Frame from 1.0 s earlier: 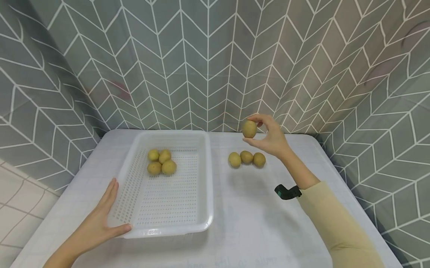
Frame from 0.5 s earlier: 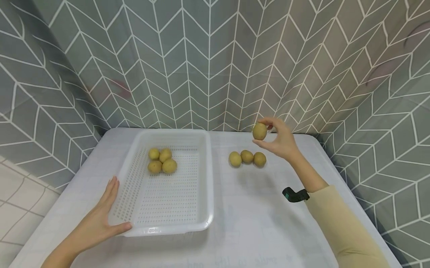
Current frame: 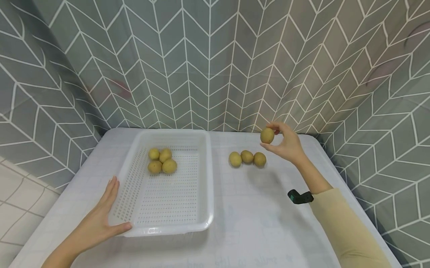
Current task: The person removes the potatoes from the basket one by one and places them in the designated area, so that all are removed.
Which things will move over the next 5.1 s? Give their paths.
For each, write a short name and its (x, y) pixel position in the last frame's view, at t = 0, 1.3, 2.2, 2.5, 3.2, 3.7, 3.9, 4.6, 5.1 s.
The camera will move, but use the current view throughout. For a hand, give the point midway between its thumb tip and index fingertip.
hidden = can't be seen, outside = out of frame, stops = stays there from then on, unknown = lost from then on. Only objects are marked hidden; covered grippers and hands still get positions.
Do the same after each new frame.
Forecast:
small brownish potato: (267, 136) (275, 149) (274, 159) (272, 160) stops
right hand: (265, 136) (274, 151) (271, 160) (269, 161) (271, 158) (267, 151) (263, 148) (245, 139) (231, 137)

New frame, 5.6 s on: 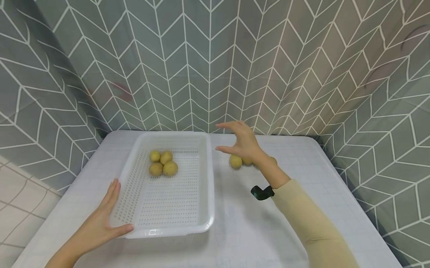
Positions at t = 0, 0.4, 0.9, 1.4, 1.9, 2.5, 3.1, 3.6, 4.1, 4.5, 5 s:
right hand: (215, 137) (202, 139) (184, 141) (164, 146) (150, 154) (141, 160) (149, 166) (151, 171) (152, 170) (152, 174) (151, 175)

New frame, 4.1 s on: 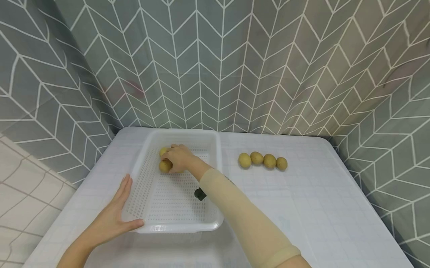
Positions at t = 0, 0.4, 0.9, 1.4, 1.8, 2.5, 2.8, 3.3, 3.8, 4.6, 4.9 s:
golden brown potato: (165, 166) (165, 168) (164, 170) (160, 162) (160, 157) (172, 143) (179, 139) (195, 135) (205, 133) (226, 131) (232, 131)
right hand: (162, 167) (162, 170) (161, 172) (157, 165) (157, 160) (169, 145) (175, 142) (191, 137) (203, 135) (224, 132) (230, 132)

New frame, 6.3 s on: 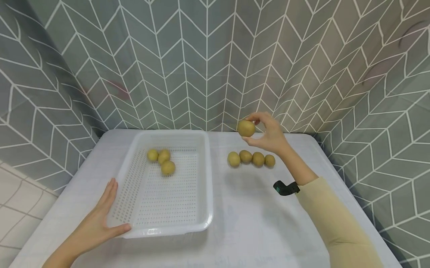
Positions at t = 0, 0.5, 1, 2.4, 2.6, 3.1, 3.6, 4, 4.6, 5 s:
golden brown potato: (246, 128) (252, 134) (252, 141) (237, 170) (238, 171) (238, 169) (239, 171) (231, 174) stops
right hand: (245, 129) (252, 135) (252, 143) (236, 173) (236, 174) (238, 172) (239, 171) (242, 164) (237, 158) (232, 148)

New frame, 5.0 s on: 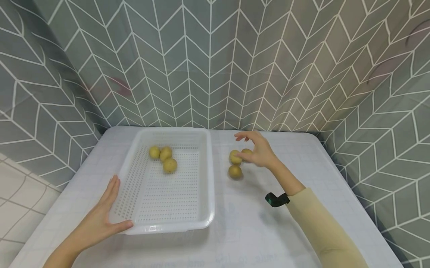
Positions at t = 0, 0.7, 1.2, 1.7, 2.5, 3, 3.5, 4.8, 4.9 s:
right hand: (234, 146) (218, 139) (198, 138) (171, 138) (143, 148) (148, 157) (159, 162) (169, 172) (167, 171)

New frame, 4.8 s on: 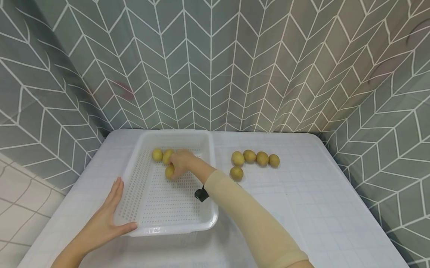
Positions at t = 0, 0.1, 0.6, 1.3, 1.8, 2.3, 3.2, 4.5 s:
large yellow potato: (171, 171) (169, 170) (164, 165) (158, 151) (157, 144) (173, 138) (200, 132) (231, 132)
right hand: (171, 174) (170, 173) (161, 167) (155, 152) (156, 145) (171, 138) (198, 131) (230, 132)

